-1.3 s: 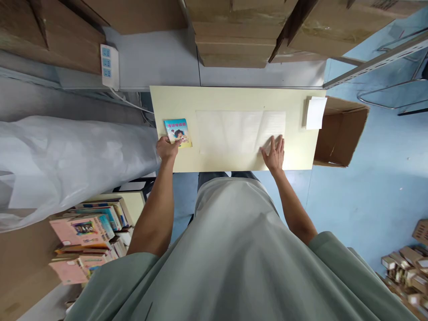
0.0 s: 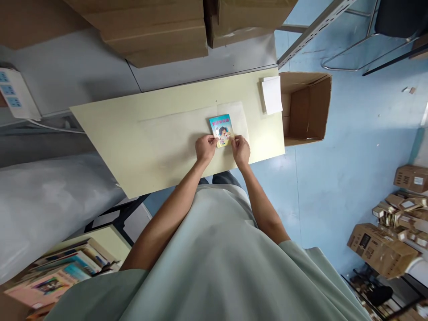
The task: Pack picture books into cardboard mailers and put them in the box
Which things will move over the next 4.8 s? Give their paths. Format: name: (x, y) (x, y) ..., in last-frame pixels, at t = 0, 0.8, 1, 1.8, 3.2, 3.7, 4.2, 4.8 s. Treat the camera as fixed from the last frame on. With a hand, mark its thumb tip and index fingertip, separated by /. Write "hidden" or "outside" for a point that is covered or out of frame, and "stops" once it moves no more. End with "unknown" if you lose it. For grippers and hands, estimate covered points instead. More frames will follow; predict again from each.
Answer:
small colorful picture book: (222, 130) (219, 129) (216, 130) (216, 130) (201, 134) (202, 134) (202, 133) (194, 134)
translucent white foam wrapping sheet: (194, 138) (192, 136) (189, 136) (187, 136) (183, 135) (181, 135) (183, 137) (179, 137)
left hand: (217, 139)/(217, 140) (215, 137)/(213, 137) (213, 136)/(212, 136) (214, 139)/(216, 134) (206, 148)/(207, 149) (189, 145)/(188, 140) (200, 148)/(197, 135) (198, 149)/(197, 136)
right hand: (231, 136)/(231, 140) (238, 139)/(241, 132) (226, 144)/(221, 137) (226, 118)/(228, 119) (199, 113)/(203, 113) (199, 114)/(200, 113) (214, 136)/(217, 124) (206, 139)/(207, 139)

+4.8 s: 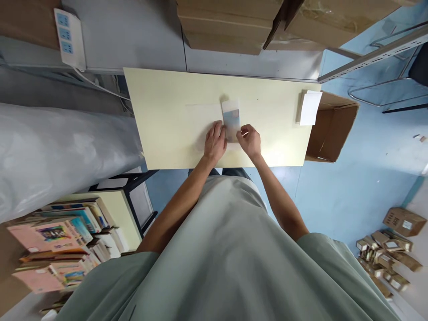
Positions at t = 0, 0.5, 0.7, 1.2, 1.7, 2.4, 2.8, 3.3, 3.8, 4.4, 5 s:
small colorful picture book: (231, 124) (214, 122) (214, 123) (215, 127) (200, 123) (196, 129) (180, 125) (156, 125) (157, 121) stops
translucent white foam wrapping sheet: (218, 123) (210, 122) (209, 123) (212, 127) (199, 123) (196, 129) (180, 125) (157, 125) (157, 118) stops
left hand: (226, 140)/(228, 126) (203, 146)/(202, 132) (204, 145)/(203, 130) (206, 147)/(208, 132) (189, 140)/(188, 130) (182, 143)/(184, 133) (165, 141)/(168, 130) (139, 145)/(144, 134) (120, 188)/(130, 183) (78, 278)/(100, 251) outside
right hand: (238, 132)/(239, 132) (206, 136)/(208, 133) (205, 135)/(206, 133) (220, 135)/(222, 134) (194, 139)/(200, 133) (204, 135)/(205, 129) (184, 135)/(186, 128) (165, 138)/(171, 130) (158, 158)/(160, 156) (98, 245)/(116, 220) outside

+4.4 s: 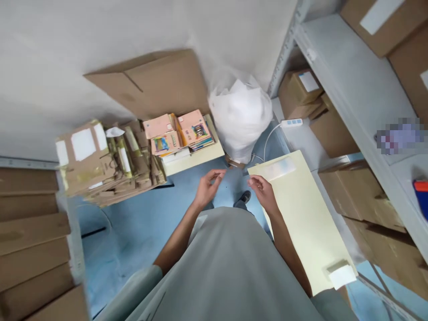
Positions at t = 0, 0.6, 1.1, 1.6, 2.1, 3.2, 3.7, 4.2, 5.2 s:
cardboard mailer with white labels: (84, 156) (84, 156) (86, 158) (23, 155) outside (285, 193) (318, 206) (306, 211) (306, 219)
left hand: (224, 174)/(226, 173) (105, 184)/(92, 166) (105, 186)/(106, 168) (18, 186)/(7, 164) outside (271, 179)/(269, 170) (305, 187)/(303, 183) (293, 190)/(296, 189) (310, 198)/(307, 195)
right hand: (250, 180)/(249, 177) (129, 187)/(145, 182) (105, 191)/(126, 186) (97, 190)/(119, 185) (96, 173)/(119, 167) (308, 223)/(304, 222) (328, 234)/(322, 235) (310, 241)/(308, 238) (325, 254)/(316, 244)

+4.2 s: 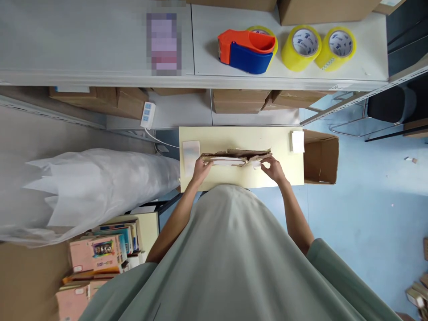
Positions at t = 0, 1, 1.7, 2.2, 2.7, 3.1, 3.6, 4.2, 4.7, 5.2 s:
cardboard mailer with white labels: (236, 159) (242, 164) (242, 164) (243, 166) (244, 165) (243, 165) (244, 169) (244, 167) (244, 168) (246, 164)
left hand: (212, 162)/(213, 157) (220, 158)/(222, 151) (222, 164)/(221, 156) (223, 168)/(220, 160) (229, 179)/(226, 169) (227, 171)/(216, 154) (228, 172)/(230, 162) (227, 170)/(227, 164) (227, 169)/(227, 165) (228, 166)/(227, 161)
right hand: (261, 165)/(260, 165) (271, 165)/(267, 159) (263, 160)/(257, 152) (264, 164)/(261, 156) (261, 176)/(259, 167) (262, 170)/(264, 159) (260, 171)/(260, 156) (259, 168)/(257, 161) (260, 168)/(261, 164) (263, 166)/(263, 157)

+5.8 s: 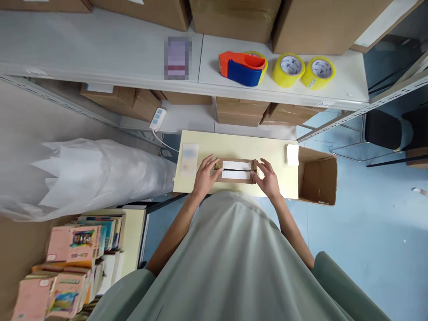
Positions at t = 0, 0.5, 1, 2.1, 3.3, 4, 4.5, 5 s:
cardboard mailer with white labels: (236, 170) (234, 170) (234, 170) (234, 170) (234, 170) (234, 170) (225, 169) (232, 170)
orange and blue tape dispenser: (243, 68) (243, 68) (236, 67) (225, 157) (255, 169) (246, 176) (224, 168) (220, 170)
left hand: (221, 167)/(220, 159) (227, 123)/(229, 115) (223, 113)/(227, 108) (184, 170)/(178, 159) (231, 161)/(231, 164) (213, 172)/(217, 177) (208, 167)/(209, 173) (218, 171)/(217, 170)
right hand: (252, 172)/(253, 162) (254, 109)/(255, 91) (235, 65)/(242, 62) (214, 174)/(224, 158) (252, 182)/(258, 165) (236, 181)/(257, 177) (210, 171)/(235, 170) (208, 172)/(230, 172)

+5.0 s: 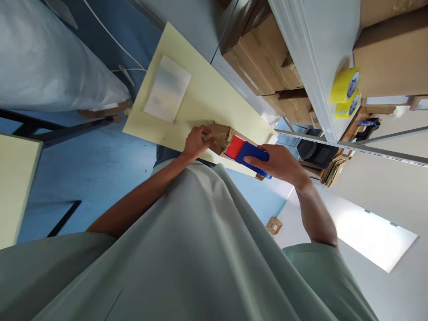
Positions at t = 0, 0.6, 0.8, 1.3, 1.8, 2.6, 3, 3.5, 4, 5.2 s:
cardboard mailer with white labels: (224, 141) (236, 146) (237, 146) (231, 150) (231, 149) (235, 144) (235, 143) (239, 146) (237, 146) (240, 141)
orange and blue tape dispenser: (248, 156) (247, 163) (247, 163) (250, 162) (246, 159) (277, 166) (269, 162) (261, 159) (265, 164) (257, 156)
left hand: (214, 138)/(211, 135) (223, 154)/(234, 141) (222, 150)/(229, 141) (217, 155)/(224, 144) (224, 146)/(219, 138) (219, 129)/(214, 128) (221, 129)/(214, 128) (249, 162)/(254, 142) (243, 162)/(252, 143) (239, 156)/(242, 134)
right hand: (242, 157)/(259, 164) (242, 167)/(257, 167) (243, 167)/(257, 167) (245, 163)/(255, 166) (244, 160)/(250, 160) (274, 167)/(279, 173) (266, 163)/(270, 165) (260, 161)/(262, 161) (265, 168)/(266, 166) (253, 156)/(255, 158)

